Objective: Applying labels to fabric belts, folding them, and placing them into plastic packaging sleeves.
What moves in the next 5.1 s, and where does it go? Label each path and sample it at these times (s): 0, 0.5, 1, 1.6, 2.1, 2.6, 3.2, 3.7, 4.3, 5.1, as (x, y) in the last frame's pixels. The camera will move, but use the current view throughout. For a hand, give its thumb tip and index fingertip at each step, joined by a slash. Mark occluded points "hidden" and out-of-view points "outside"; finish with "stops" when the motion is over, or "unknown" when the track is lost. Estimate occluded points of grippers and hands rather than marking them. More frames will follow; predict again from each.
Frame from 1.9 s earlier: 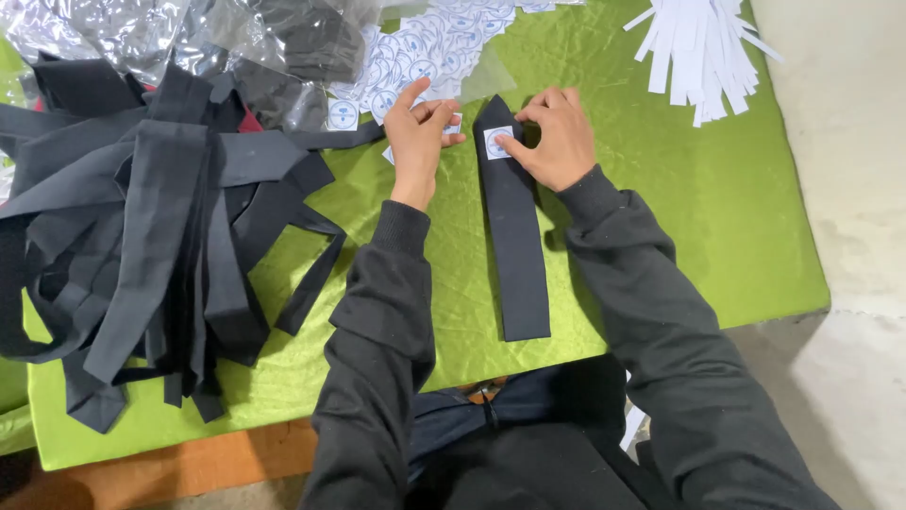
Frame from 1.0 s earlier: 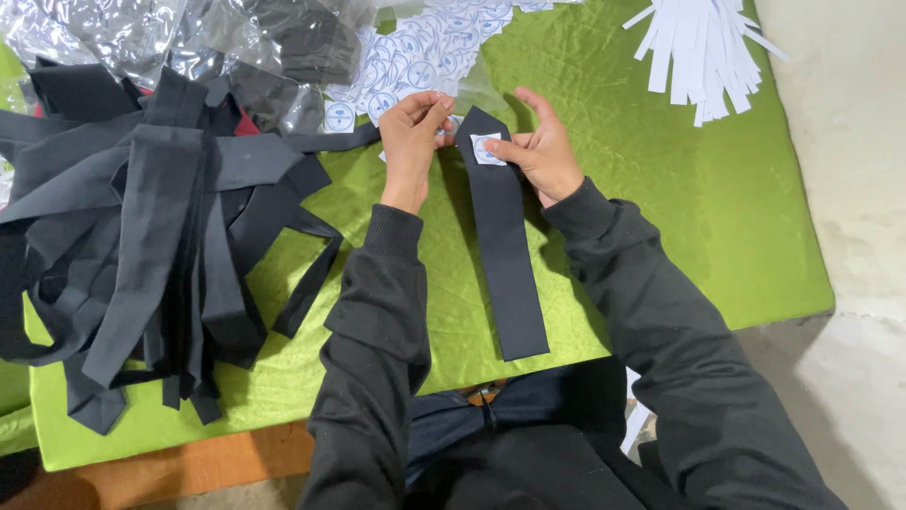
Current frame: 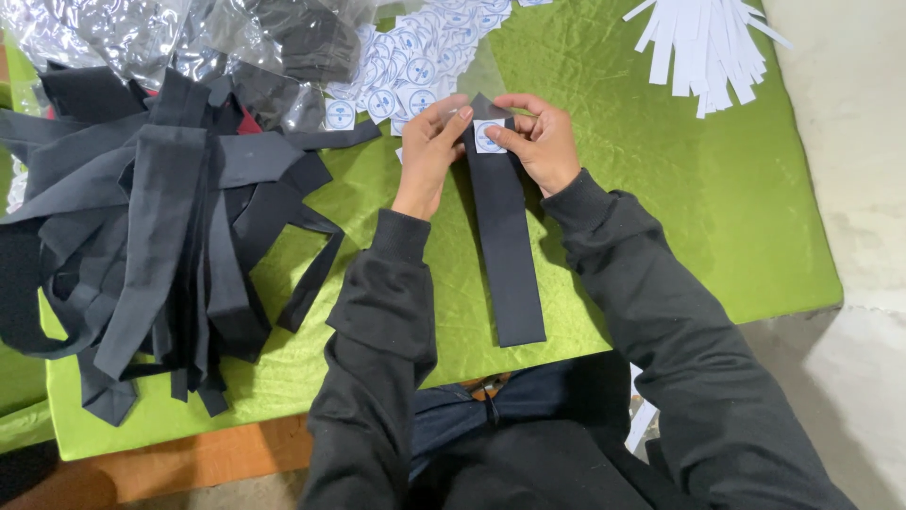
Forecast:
folded black necktie: (505, 224) (506, 220) (507, 220) (506, 219) (508, 220) (506, 214) (504, 213) (505, 209) (500, 199) (501, 196)
white label with blue logo: (490, 136) (492, 132) (492, 133) (494, 131) (489, 134) (486, 130) (484, 126) (484, 122) (476, 114) (477, 110)
left hand: (469, 108)/(471, 97) (464, 152)/(471, 92) (461, 131)/(469, 96) (470, 136)/(472, 98) (480, 126)/(470, 98) (464, 134)/(465, 97) (482, 123)/(471, 96) (477, 128)/(450, 109) (473, 137)/(445, 113) (462, 129)/(466, 130)
right hand: (486, 130)/(492, 104) (489, 124)/(504, 92) (488, 127)/(499, 99) (491, 125)/(503, 93) (487, 126)/(515, 82) (497, 144)/(516, 115) (490, 146)/(523, 141) (499, 144)/(529, 140) (493, 166)/(522, 145) (497, 159)/(535, 165)

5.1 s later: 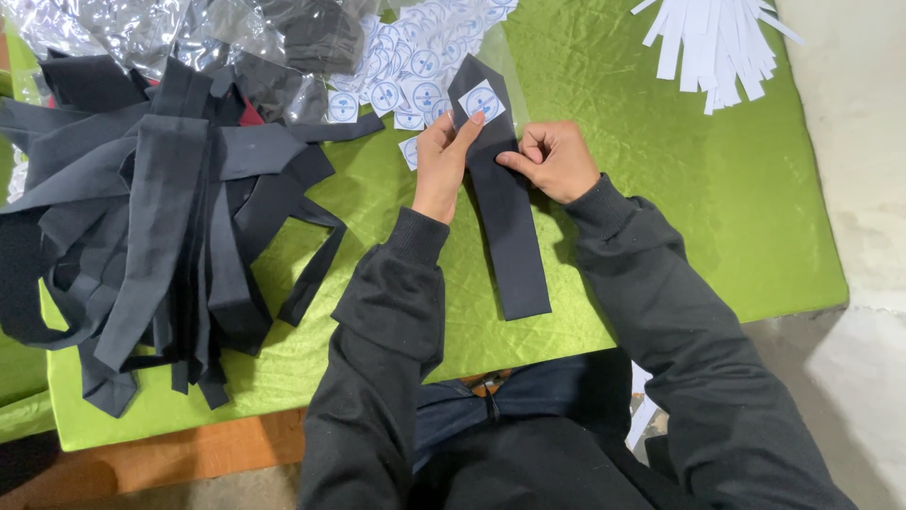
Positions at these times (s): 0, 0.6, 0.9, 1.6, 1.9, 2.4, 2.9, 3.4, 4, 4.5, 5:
folded black necktie: (504, 191) (496, 166) (494, 149) (479, 125) (480, 121) (484, 90) (484, 74) (486, 64) (489, 129) (538, 138) (517, 139)
white label with blue logo: (481, 103) (475, 80) (466, 58) (469, 43) (480, 40) (481, 6) hidden hidden (576, 112) (599, 126) (618, 129)
clear plastic sleeve: (484, 57) (478, 67) (475, 70) (482, 77) (488, 78) (487, 76) (487, 74) (487, 68) (496, 123) (542, 128) (520, 131)
left hand: (466, 122)/(470, 124) (473, 121)/(457, 101) (481, 122)/(463, 96) (475, 133)/(464, 116) (478, 133)/(466, 111) (478, 132)/(465, 108) (478, 131)/(465, 105) (490, 125)/(463, 97) (402, 137)/(364, 89) (405, 138)/(395, 103) (409, 144)/(402, 107)
right hand: (501, 153)/(539, 160) (501, 182)/(526, 165) (499, 163)/(528, 153) (484, 193)/(484, 182) (482, 212)/(467, 203) (488, 171)/(472, 158) (493, 208)/(477, 158) (493, 155)/(517, 94) (628, 59)/(621, 70) (472, 164)/(461, 117) (533, 116)/(538, 78)

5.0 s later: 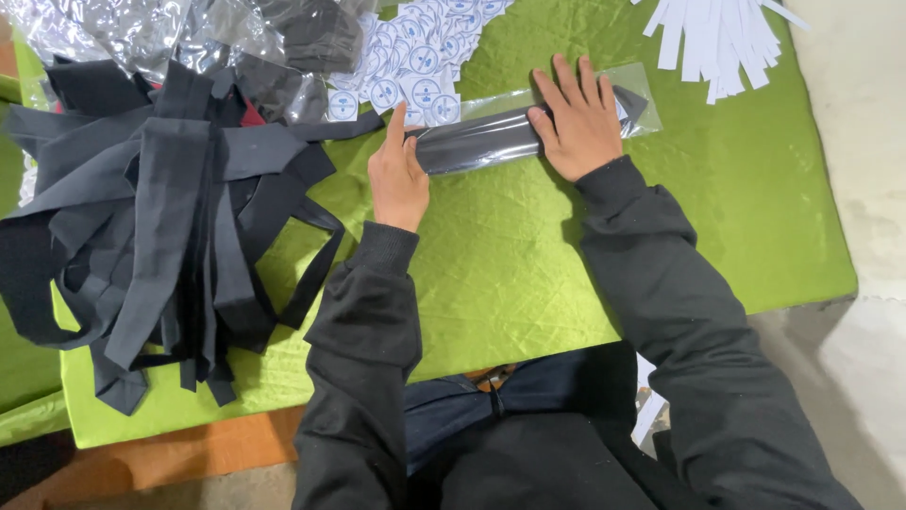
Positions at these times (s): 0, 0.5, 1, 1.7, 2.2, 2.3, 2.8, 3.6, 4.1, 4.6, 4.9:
folded black necktie: (517, 133) (516, 137) (583, 144) (492, 149) (480, 143) (481, 143) (502, 146) (526, 149) (509, 159) (503, 170) (499, 171)
white label with blue logo: (618, 120) (637, 123) (656, 125) (592, 125) (551, 126) (559, 124) hidden hidden hidden hidden hidden
clear plastic sleeve: (520, 125) (520, 128) (586, 137) (497, 140) (484, 138) (485, 137) (506, 146) (536, 160) (512, 168) (506, 176) (502, 176)
left hand: (409, 141)/(401, 104) (409, 141)/(400, 107) (461, 155)/(452, 113) (372, 151)/(369, 111) (362, 150)/(348, 118) (369, 150)/(354, 116) (350, 176)/(357, 120) (416, 167)/(411, 144) (397, 167)/(401, 147) (380, 174)/(377, 156) (374, 167)/(378, 153)
right hand: (532, 109)/(537, 71) (549, 98)/(549, 67) (471, 164)/(463, 118) (512, 125)/(511, 89) (571, 100)/(568, 74) (582, 96)/(571, 74) (654, 46)/(629, 41) (447, 201)/(437, 150) (575, 129)/(586, 93) (601, 124)/(593, 99) (595, 124)/(586, 128)

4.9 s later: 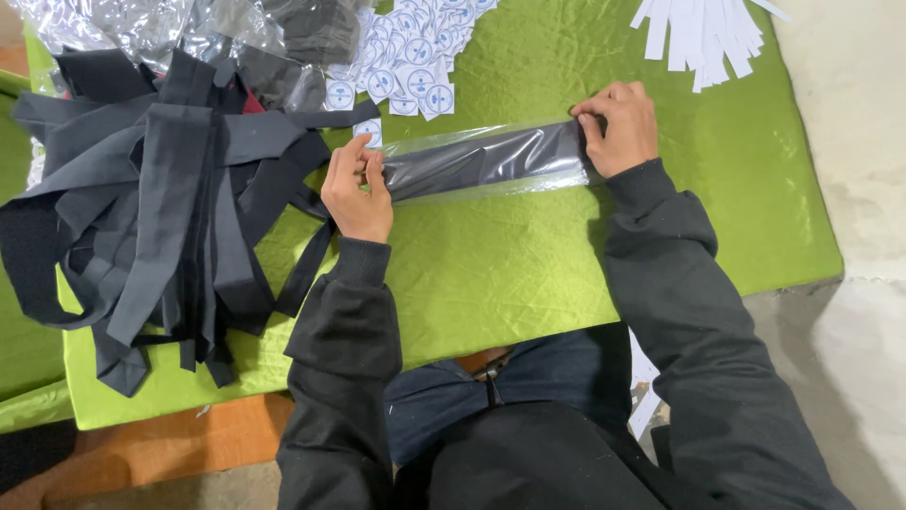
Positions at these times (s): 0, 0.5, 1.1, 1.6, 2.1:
folded black necktie: (491, 157) (484, 142) (484, 144) (611, 89) (689, 76)
white label with blue logo: hidden hidden (574, 143) (652, 166) hidden
clear plastic sleeve: (494, 162) (488, 142) (487, 150) (618, 88) (694, 76)
left hand: (368, 151)/(372, 137) (334, 153)/(332, 137) (390, 155)/(379, 136) (394, 153)/(386, 137) (468, 166)/(458, 136)
right hand: (584, 112)/(577, 116) (642, 97)/(615, 105) (546, 142)/(559, 123) (673, 125)/(678, 133) (670, 144)/(692, 115)

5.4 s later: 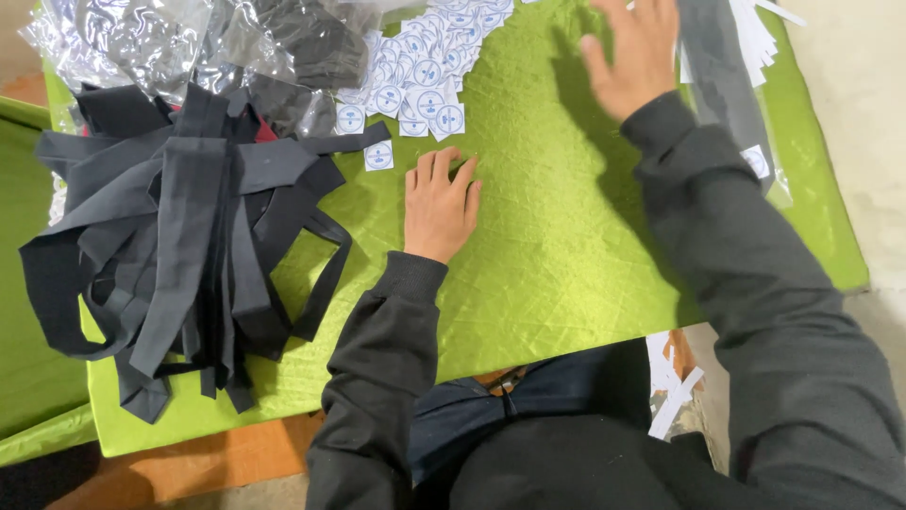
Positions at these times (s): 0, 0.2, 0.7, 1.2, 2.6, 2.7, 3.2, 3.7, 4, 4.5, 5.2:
long dark grey necktie: (184, 238) (184, 238) (184, 238) (184, 238) (167, 255) (177, 243) (169, 227) (206, 217) (402, 187) (395, 208) (397, 145)
left hand: (475, 182)/(472, 166) (484, 191)/(473, 198) (425, 166)/(421, 200) (432, 163)/(426, 198) (190, 211)/(191, 213) (191, 221)/(201, 243) (218, 181)/(224, 167) (278, 175)/(302, 179) (499, 194)/(489, 170) (491, 190)/(464, 155) (421, 186)/(384, 150)

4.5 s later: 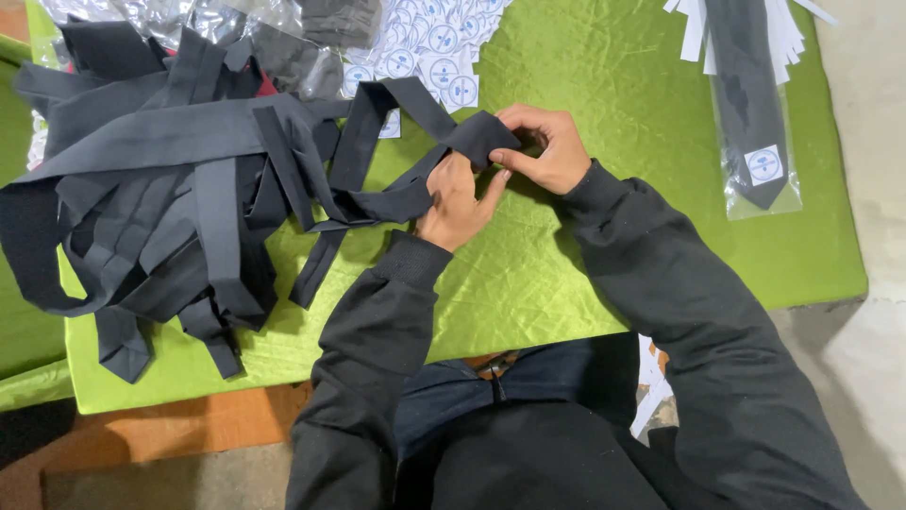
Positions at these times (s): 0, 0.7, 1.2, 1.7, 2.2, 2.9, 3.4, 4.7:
long dark grey necktie: (403, 184) (412, 117) (385, 129) (356, 134) (375, 140) (378, 145) (381, 166) (389, 176)
left hand: (505, 174)/(479, 134) (434, 163)/(399, 120) (219, 158)/(161, 172) (175, 173)/(154, 199) (528, 191)/(525, 196) (474, 97)/(487, 74) (462, 106)/(504, 125) (490, 97)/(472, 95)
right hand: (485, 157)/(487, 134) (489, 209)/(493, 202) (621, 96)/(622, 103) (581, 70)/(584, 51) (587, 66)/(592, 45) (625, 50)/(577, 43) (555, 102)/(543, 84) (542, 100)/(542, 125)

